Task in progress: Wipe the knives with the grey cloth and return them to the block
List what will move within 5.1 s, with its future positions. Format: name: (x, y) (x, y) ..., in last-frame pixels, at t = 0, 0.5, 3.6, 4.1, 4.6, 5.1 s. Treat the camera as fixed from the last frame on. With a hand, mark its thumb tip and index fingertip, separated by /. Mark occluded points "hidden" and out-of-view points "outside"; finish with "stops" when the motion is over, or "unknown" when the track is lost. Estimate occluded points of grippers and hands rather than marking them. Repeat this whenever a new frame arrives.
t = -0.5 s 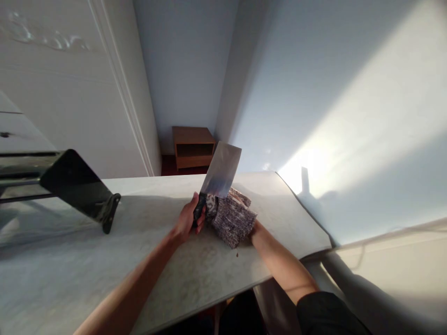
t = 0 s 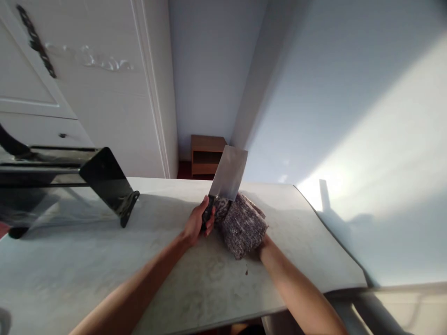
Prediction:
steel cleaver with black handle: (226, 181) (219, 172) (253, 180) (256, 180) (241, 184) (242, 189)
grey speckled cloth: hidden (237, 233) hidden (245, 239) stops
left hand: (208, 196)/(213, 214) (213, 205)/(212, 205) (233, 227)/(231, 210) (231, 231)/(236, 226) (239, 241)/(233, 235) (232, 234)/(234, 230)

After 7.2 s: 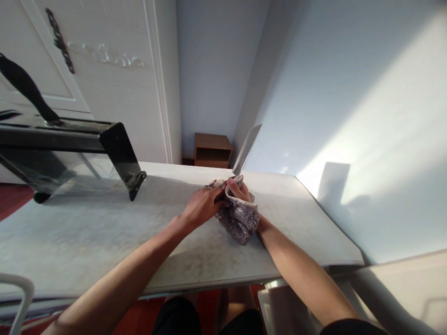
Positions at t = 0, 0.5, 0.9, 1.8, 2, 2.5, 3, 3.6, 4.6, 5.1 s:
steel cleaver with black handle: (243, 156) (240, 153) (237, 154) (234, 159) (233, 161) (214, 158) (219, 160) (237, 165) (233, 165) (232, 163)
left hand: (225, 202)/(223, 197) (225, 202)/(228, 182) (222, 197)/(224, 195) (213, 181)/(218, 193) (212, 180)/(218, 193) (204, 176)/(208, 187) (214, 184)/(209, 186) (221, 190)/(217, 189) (216, 189)/(217, 183) (218, 191)/(218, 184)

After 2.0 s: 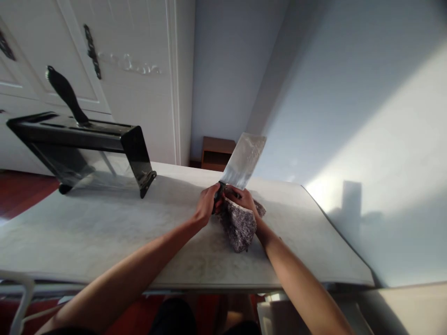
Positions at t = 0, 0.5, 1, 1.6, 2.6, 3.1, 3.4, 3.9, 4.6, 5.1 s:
steel cleaver with black handle: (240, 167) (222, 162) (226, 165) (243, 171) (239, 170) (239, 168) (231, 164) (236, 166) (237, 170) (241, 171)
left hand: (218, 184)/(223, 197) (211, 179)/(214, 190) (220, 187)/(215, 189) (227, 194)/(222, 192) (222, 193)/(223, 187) stops
right hand: (225, 193)/(223, 188) (228, 190)/(226, 187) (231, 188)/(227, 184) (230, 192)/(225, 190) (233, 187)/(231, 183) (233, 188)/(231, 181) (232, 189)/(231, 182) (233, 188)/(232, 184) (233, 193)/(228, 190) (233, 191)/(230, 192)

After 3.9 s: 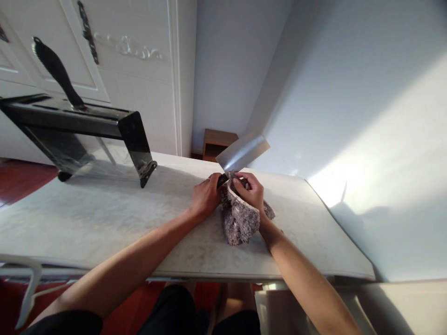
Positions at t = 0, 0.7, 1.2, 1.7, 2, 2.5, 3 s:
steel cleaver with black handle: (238, 157) (239, 161) (243, 162) (241, 163) (237, 163) (243, 165) (242, 167)
grey speckled cloth: (240, 218) (240, 217) (240, 217) (242, 210) (242, 197) (235, 208) (242, 196)
right hand: (235, 180)/(234, 176) (235, 185)/(229, 182) (235, 183)/(231, 184) (241, 178)/(241, 177) (252, 173)/(251, 174) (235, 180)/(235, 181) (253, 172)/(256, 174)

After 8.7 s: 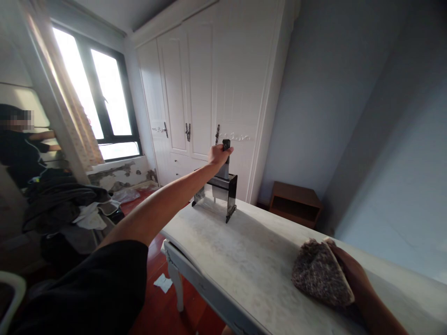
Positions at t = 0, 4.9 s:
left hand: (233, 149)/(228, 154) (340, 197)/(332, 180)

